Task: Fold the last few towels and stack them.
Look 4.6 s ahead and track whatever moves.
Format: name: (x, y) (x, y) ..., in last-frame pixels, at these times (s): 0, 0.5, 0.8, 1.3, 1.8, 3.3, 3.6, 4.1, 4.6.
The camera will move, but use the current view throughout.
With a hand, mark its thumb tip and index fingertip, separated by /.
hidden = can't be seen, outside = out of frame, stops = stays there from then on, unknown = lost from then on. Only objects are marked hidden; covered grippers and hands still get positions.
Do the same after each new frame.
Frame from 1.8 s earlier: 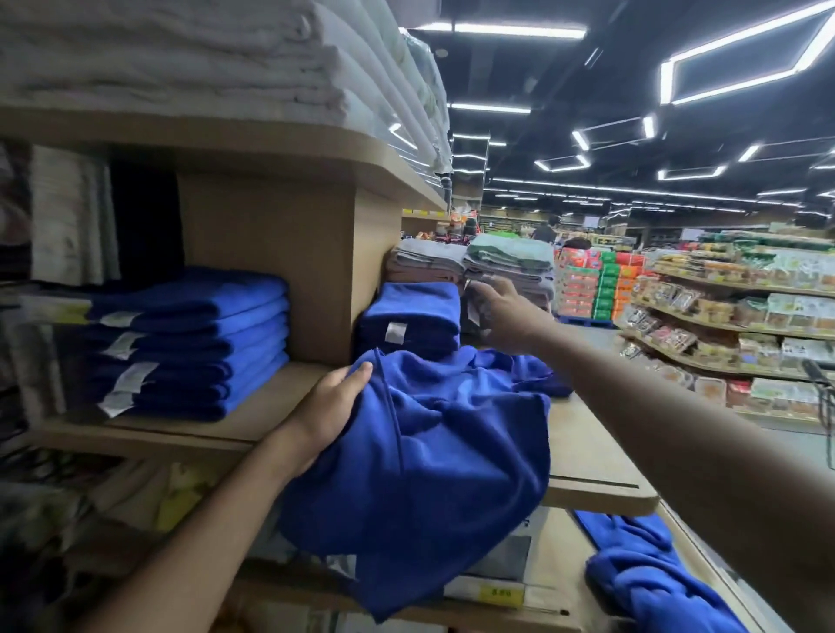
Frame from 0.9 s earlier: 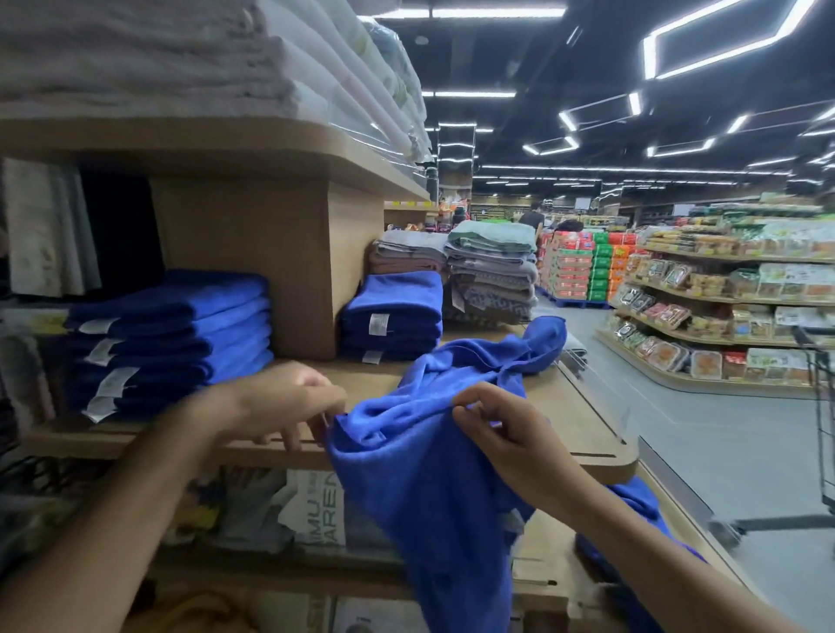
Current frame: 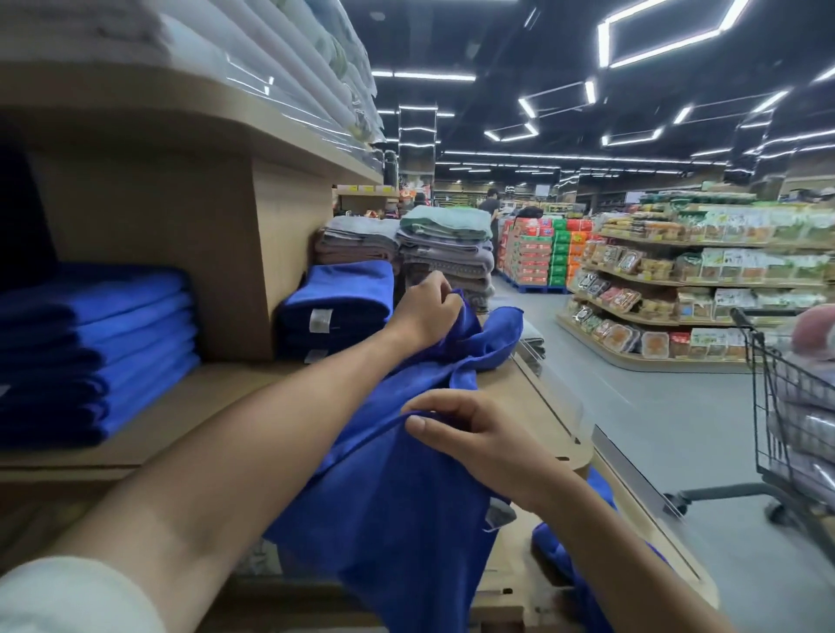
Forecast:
blue towel: (398, 476) (414, 500) (412, 505) (417, 496) (411, 495) (410, 492) (415, 493) (419, 452) (378, 457)
left hand: (448, 297)/(445, 304) (424, 379)/(433, 383) (404, 363)/(416, 395) (417, 370)/(431, 371) (411, 368)/(427, 370) (362, 338)/(374, 358) (339, 331)/(352, 348) (299, 333)/(314, 352) (272, 334)/(284, 351)
right hand: (406, 417)/(397, 421) (416, 388)/(409, 402) (426, 396)/(409, 377) (443, 385)/(424, 373) (440, 388)/(421, 377) (434, 444)/(438, 424) (503, 536)/(494, 482) (622, 469)/(598, 451) (527, 440)/(529, 441)

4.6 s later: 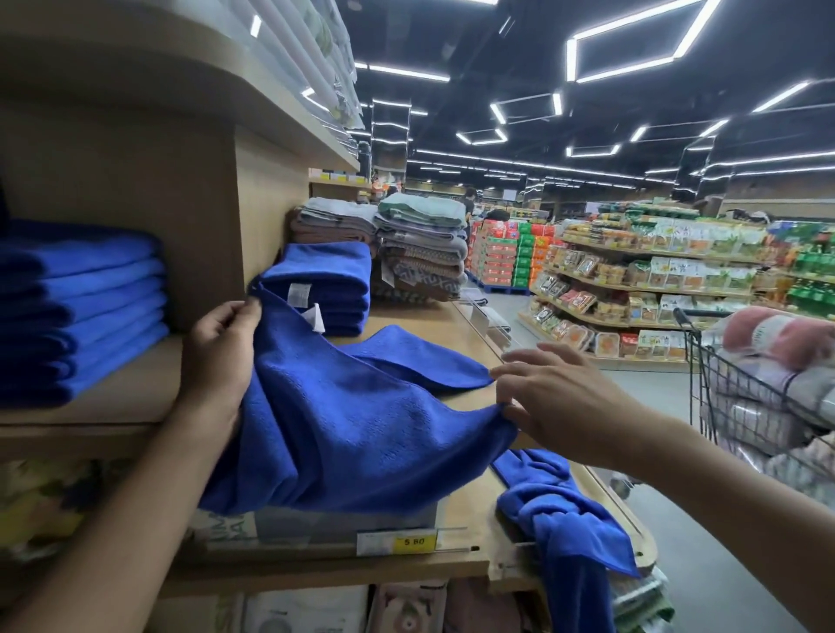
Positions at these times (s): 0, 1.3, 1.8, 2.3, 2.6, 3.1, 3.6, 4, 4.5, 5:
blue towel: (359, 418) (327, 384) (277, 346) (311, 434) (312, 441) (312, 465) (347, 401) (347, 426) (328, 441) (337, 448)
left hand: (254, 296)/(267, 314) (99, 240)/(139, 251) unknown
right hand: (499, 402)/(500, 405) (535, 327)/(509, 313) (573, 218)/(551, 223) (567, 223)/(559, 262) (527, 310)/(513, 323) (510, 324)/(501, 348) (462, 278)/(468, 296) (452, 329)/(454, 329) (332, 371)/(343, 350) (327, 394)/(333, 370)

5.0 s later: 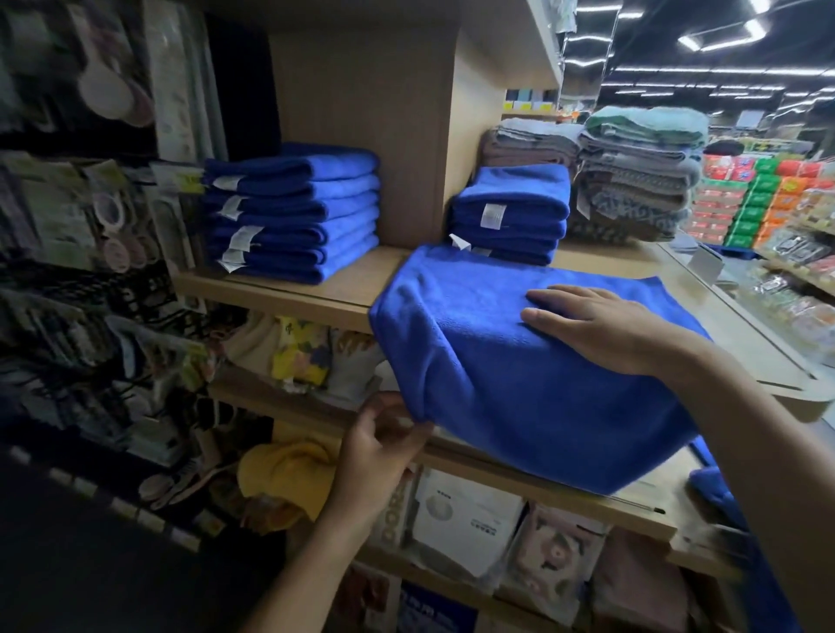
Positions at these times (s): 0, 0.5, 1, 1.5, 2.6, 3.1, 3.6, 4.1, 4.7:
blue towel: (528, 365) (517, 361) (515, 364) (520, 360) (542, 355) (540, 356) stops
left hand: (432, 419)/(417, 406) (349, 426)/(361, 416) (331, 417)/(348, 412) (352, 431)/(353, 434) (566, 373)/(559, 330) stops
right hand: (525, 311)/(526, 293) (527, 309)/(528, 292) (525, 310)/(525, 292) (526, 310)/(526, 292) (685, 466)/(669, 433) (686, 434)/(669, 431) (716, 440)/(684, 404) (614, 481)/(631, 477) (679, 527)/(656, 483)

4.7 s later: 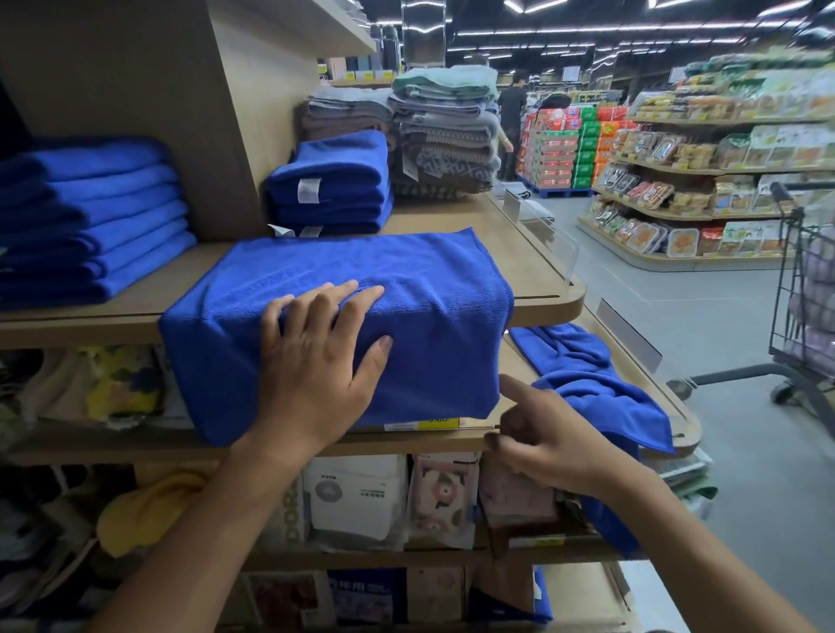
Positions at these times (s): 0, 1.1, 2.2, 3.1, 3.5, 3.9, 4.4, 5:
blue towel: (352, 324) (353, 322) (355, 327) (352, 324) (352, 323) (361, 330) (365, 328) (362, 237)
left hand: (379, 335)/(369, 291) (379, 338)/(367, 293) (378, 339)/(368, 292) (381, 343)/(370, 294) (341, 306)/(345, 263) (243, 247)/(216, 255) (249, 233)/(240, 230) (213, 91)/(192, 63)
right hand: (494, 437)/(474, 406) (518, 421)/(526, 439) (488, 417)/(488, 419) (498, 399)/(493, 371) (539, 336)/(546, 370) (454, 230)/(480, 246) (454, 232)/(465, 227) (469, 95)/(466, 99)

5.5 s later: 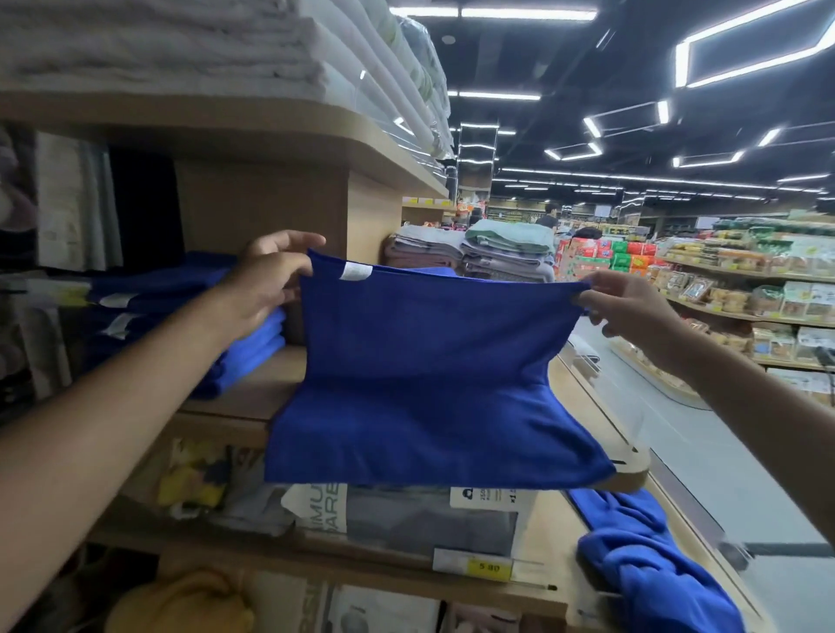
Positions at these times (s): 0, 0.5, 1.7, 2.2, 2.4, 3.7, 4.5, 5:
blue towel: (437, 378) (432, 430) (453, 401) (457, 390) (434, 387) (376, 397) (421, 274) (415, 261)
left hand: (310, 272)/(327, 245) (349, 379)/(380, 374) (431, 386)/(424, 366) (446, 394)/(425, 366) (417, 368)/(411, 364) (347, 363)/(348, 346) (378, 308)/(382, 311) (385, 275)/(387, 269)
right hand: (576, 299)/(569, 298) (473, 382)/(466, 386) (498, 393)/(550, 389) (512, 322)/(508, 337) (437, 291)/(448, 293) (389, 357)/(422, 361) (446, 242)/(452, 238) (440, 244)/(448, 250)

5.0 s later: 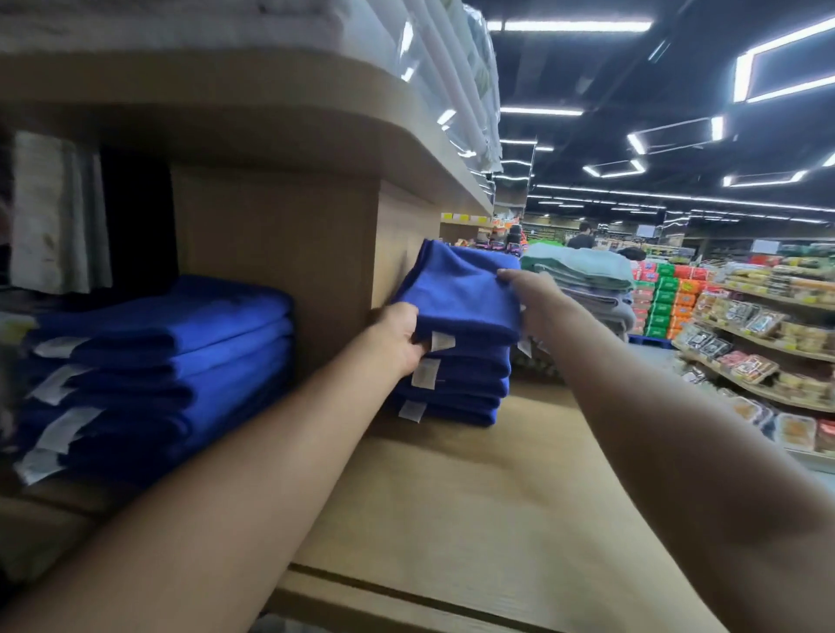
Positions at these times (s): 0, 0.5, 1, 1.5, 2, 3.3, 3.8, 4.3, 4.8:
blue towel: (459, 296) (478, 315) (463, 319) stops
blue towel: outside outside outside outside hidden outside (591, 567) (539, 628) outside
left hand: (420, 314)/(423, 305) (458, 358)/(441, 307) (634, 578)/(599, 512) (629, 573)/(599, 518) (732, 601)/(699, 586) (414, 410)/(441, 333) (429, 260)/(452, 234) (384, 522)/(390, 531) outside
right hand: (492, 275)/(500, 282) (563, 315)/(553, 310) (776, 620)/(764, 599) outside outside outside (651, 254)/(653, 239) (538, 439)/(560, 424) (549, 436)/(588, 400)

